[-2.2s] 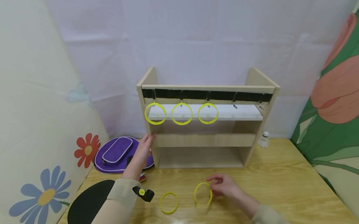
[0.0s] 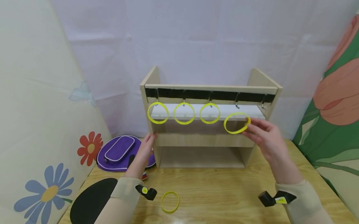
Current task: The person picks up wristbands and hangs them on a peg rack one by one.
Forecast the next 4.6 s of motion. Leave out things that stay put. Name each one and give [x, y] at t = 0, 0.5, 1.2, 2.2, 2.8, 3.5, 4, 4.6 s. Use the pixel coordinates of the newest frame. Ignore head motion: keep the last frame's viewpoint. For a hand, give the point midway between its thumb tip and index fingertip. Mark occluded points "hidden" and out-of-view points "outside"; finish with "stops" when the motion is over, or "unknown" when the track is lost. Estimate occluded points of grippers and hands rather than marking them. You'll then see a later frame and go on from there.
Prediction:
yellow silicone wristband: [237, 124] [241, 114] [237, 116] stops
right hand: [234, 122] [236, 115] [230, 118] [226, 124] [203, 149] [177, 175] [169, 186] [166, 193]

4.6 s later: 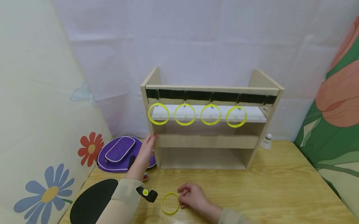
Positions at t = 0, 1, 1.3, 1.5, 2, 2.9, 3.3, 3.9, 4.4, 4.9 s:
yellow silicone wristband: [170, 203] [173, 206] [179, 203] [186, 197] [202, 179] [234, 152] [251, 135] [270, 115] [263, 119] [262, 119]
right hand: [167, 194] [169, 196] [175, 193] [182, 190] [198, 173] [230, 148] [248, 134] [266, 116] [257, 120] [254, 121]

